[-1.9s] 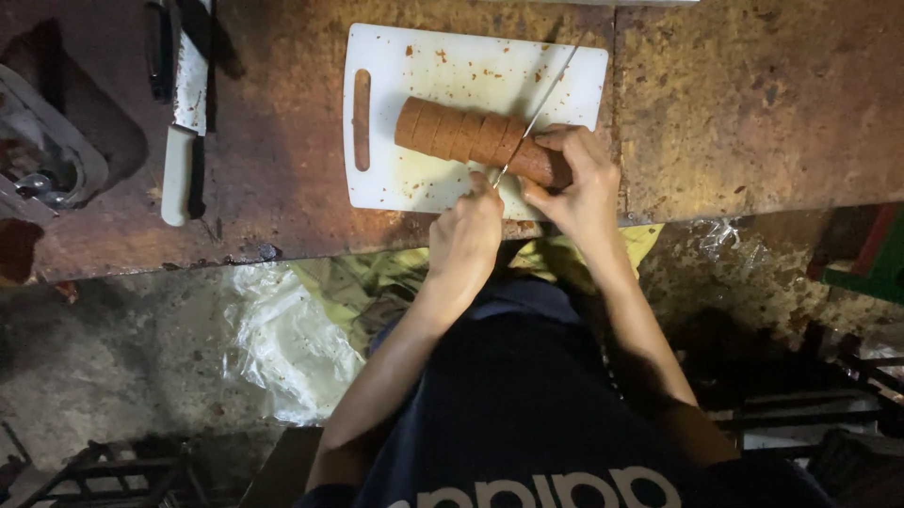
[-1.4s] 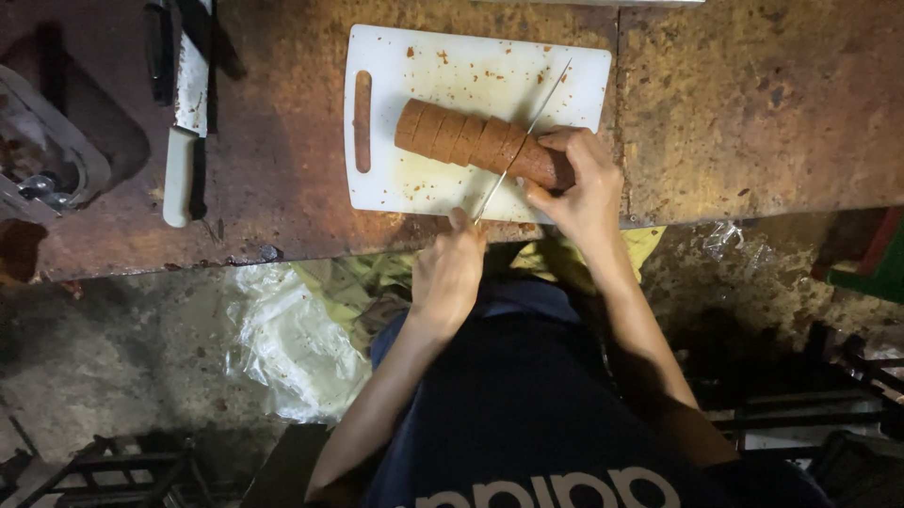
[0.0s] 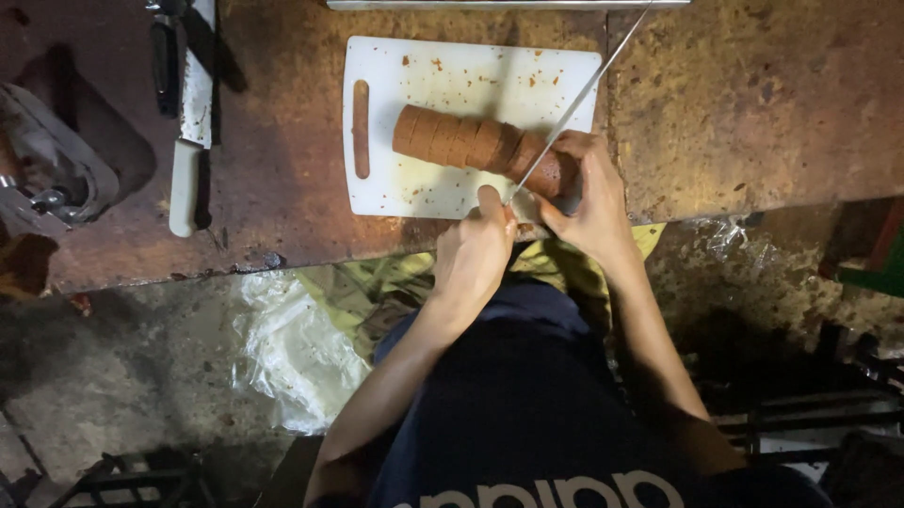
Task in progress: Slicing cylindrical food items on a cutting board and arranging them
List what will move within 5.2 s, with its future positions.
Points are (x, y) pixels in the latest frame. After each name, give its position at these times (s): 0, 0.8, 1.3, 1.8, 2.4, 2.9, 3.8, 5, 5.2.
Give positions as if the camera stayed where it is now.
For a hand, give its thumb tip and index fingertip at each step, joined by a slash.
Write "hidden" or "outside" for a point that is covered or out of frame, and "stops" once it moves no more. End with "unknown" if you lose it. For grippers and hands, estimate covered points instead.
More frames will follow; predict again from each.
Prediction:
white-handled slicing knife: (562, 127) (539, 152) (502, 204) (491, 226) (533, 158) (527, 161) (571, 133) (537, 180) (516, 207)
left hand: (510, 216)/(493, 217) (503, 227)/(490, 220) (471, 269)/(452, 262) (459, 290)/(443, 287) (495, 225)/(477, 207) (488, 235)/(471, 220) (520, 210)/(507, 214) (495, 240)/(479, 245) (482, 273)/(464, 269)
right hand: (532, 195)/(557, 145) (528, 185)/(552, 155) (529, 187)/(551, 156) (530, 185)/(550, 158) (530, 187)/(550, 157) (527, 182)/(552, 153) (536, 198)/(576, 143) (536, 187)/(562, 163) (538, 188)/(564, 163)

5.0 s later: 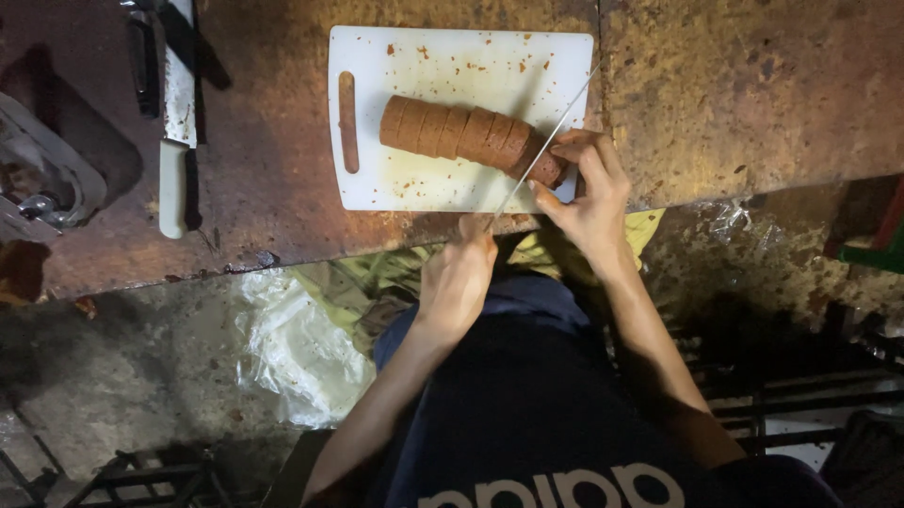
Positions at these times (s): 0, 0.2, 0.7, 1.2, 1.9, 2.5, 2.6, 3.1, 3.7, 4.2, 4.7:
white-handled slicing knife: (530, 169) (509, 198) (512, 197) (569, 117) (538, 157) (489, 230) (485, 231) (502, 209) (557, 137) (587, 128) (563, 155)
left hand: (488, 233)/(473, 237) (476, 267)/(458, 263) (477, 263)/(463, 261) (527, 191)/(510, 188) (510, 219)/(488, 213) (459, 298)/(436, 287) (454, 300)/(432, 289) (467, 268)/(454, 272) (514, 217)/(498, 215) (528, 209)/(514, 205) (513, 227)/(498, 220)

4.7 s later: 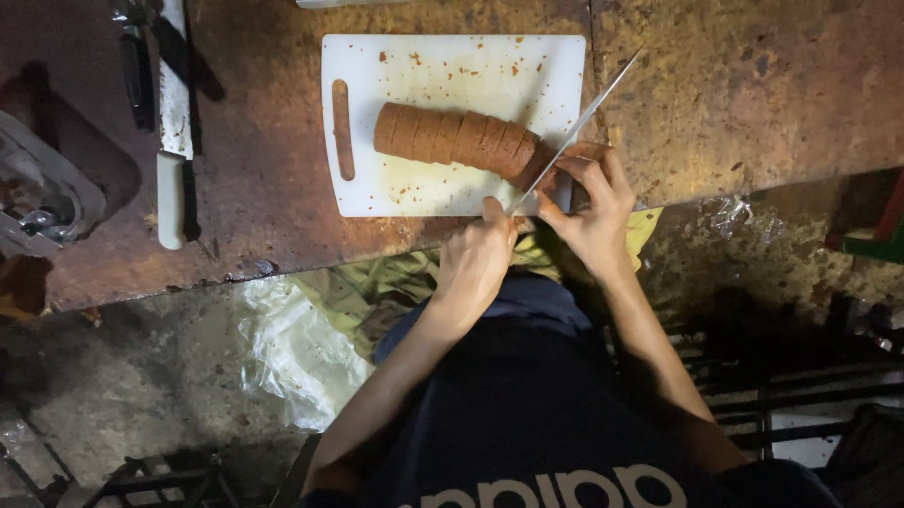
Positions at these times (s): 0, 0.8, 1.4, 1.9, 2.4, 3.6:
white-handled slicing knife: (557, 157) (499, 232) (529, 187) (567, 130) (545, 157) (517, 188)
left hand: (509, 230)/(494, 223) (467, 298)/(442, 286) (493, 240)/(482, 239) (520, 207)/(510, 209) (506, 229)/(487, 224) (491, 233)/(478, 224)
right hand: (529, 186)/(557, 160) (534, 185)/(560, 164) (534, 185)/(561, 159) (534, 184)/(561, 161) (531, 186)/(561, 163) (543, 189)/(575, 154)

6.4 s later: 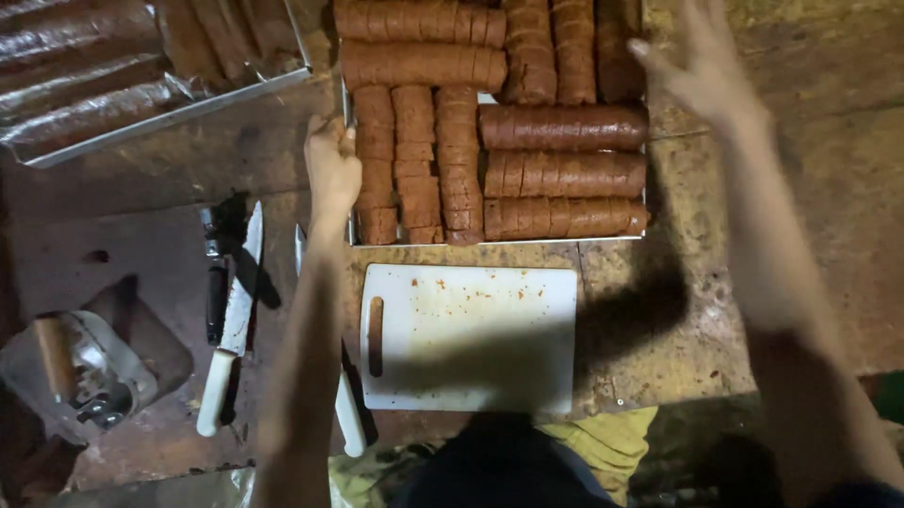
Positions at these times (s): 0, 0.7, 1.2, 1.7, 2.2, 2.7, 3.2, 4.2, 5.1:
white-handled slicing knife: (331, 353) (331, 353) (331, 353) (360, 309) (310, 323) (289, 329) (276, 329) (270, 335) (267, 332)
metal tray of sliced rolls: (494, 99) (877, 52) hidden hidden hidden hidden hidden (846, 286) (846, 286)
metal tray of plastic-wrapped rolls: (141, 56) (141, 56) (141, 56) (115, 46) (174, 35) (203, 68) (374, 100) (434, 154) (434, 154)
plastic-wrapped brown roll: (268, 25) (268, 25) hidden hidden hidden hidden (496, 93) (554, 133) (557, 127)
plastic-wrapped brown roll: (226, 35) (226, 35) hidden hidden hidden (307, 34) (462, 105) (519, 157) (519, 157)
plastic-wrapped brown roll: (186, 42) hidden hidden hidden hidden hidden (437, 113) (493, 157) (493, 157)
left hand: (348, 133)/(350, 131) (811, 71)/(829, 20) (402, 275)/(394, 252) (399, 381)/(363, 364) (358, 384)/(324, 384) (335, 387)/(308, 387) (330, 385)/(298, 386) (318, 393)/(289, 383) (315, 388)/(288, 380)
right hand: (636, 44)/outside (837, 304)/(903, 271) (526, 164)/(532, 155) (249, 76)/(256, 62) (259, 69)/(291, 49) (320, 131)/(360, 106) (482, 206)/(504, 194) (507, 196)/(589, 135) (512, 174)/(590, 111)

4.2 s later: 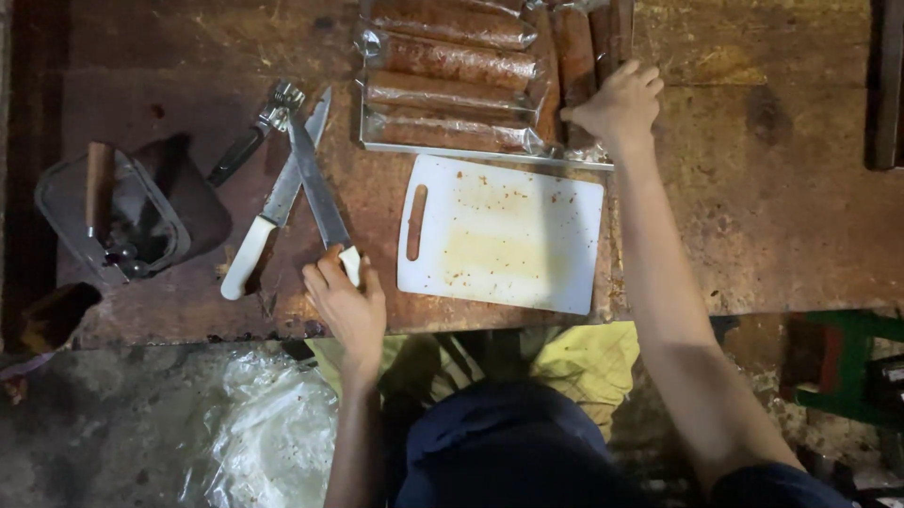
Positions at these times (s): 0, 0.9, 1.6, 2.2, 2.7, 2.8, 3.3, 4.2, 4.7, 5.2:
white-handled slicing knife: (323, 207) (314, 198) (315, 197) (325, 200) (335, 210) (338, 209) (351, 205) (340, 206) (347, 208) (362, 207)
plastic-wrapped brown roll: (609, 56) (608, 56) (609, 61) (682, 45) (678, 76) (662, 87) (652, 107) stops
plastic-wrapped brown roll: (575, 71) (575, 71) (575, 71) (575, 71) (575, 71) (575, 71) (575, 71) (603, 61) (696, 59) (730, 82)
right hand: (556, 117)/(637, 65) (559, 103)/(637, 47) (586, 75)/(668, 33) (659, 42)/(722, 12) (662, 82)/(758, 46) (648, 99)/(737, 63) (614, 93)/(644, 61) (584, 94)/(619, 56) (672, 56)/(694, 34) (702, 95)/(764, 55)

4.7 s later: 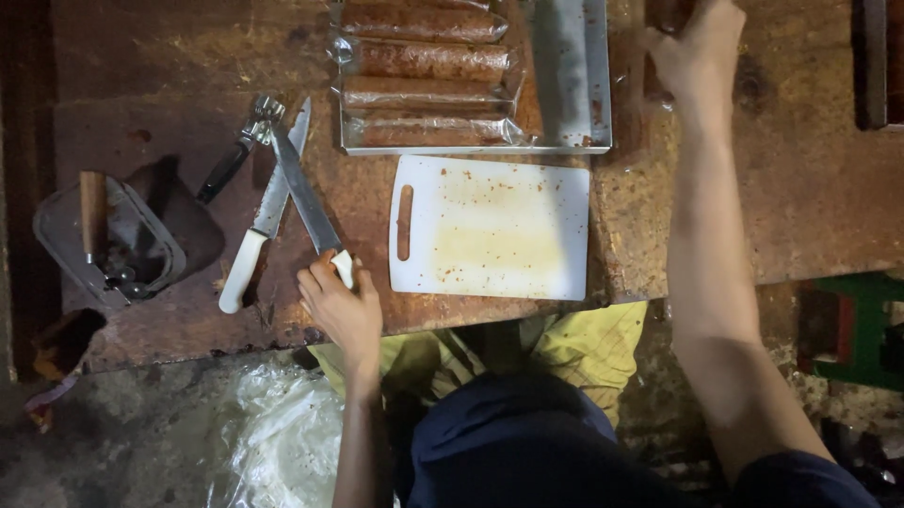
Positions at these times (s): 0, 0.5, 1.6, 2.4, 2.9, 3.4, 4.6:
plastic-wrapped brown roll: (670, 35) (708, 55) (663, 90) stops
plastic-wrapped brown roll: (524, 73) (524, 73) (519, 69) (644, 44) (737, 53) (702, 81) (697, 87)
right hand: (646, 35)/(666, 10) (682, 71)/(740, 25) (501, 98)/(536, 53) (622, 48)/(645, 10) (714, 63)/(741, 15) (673, 79)/(682, 61) (429, 162)/(432, 117)

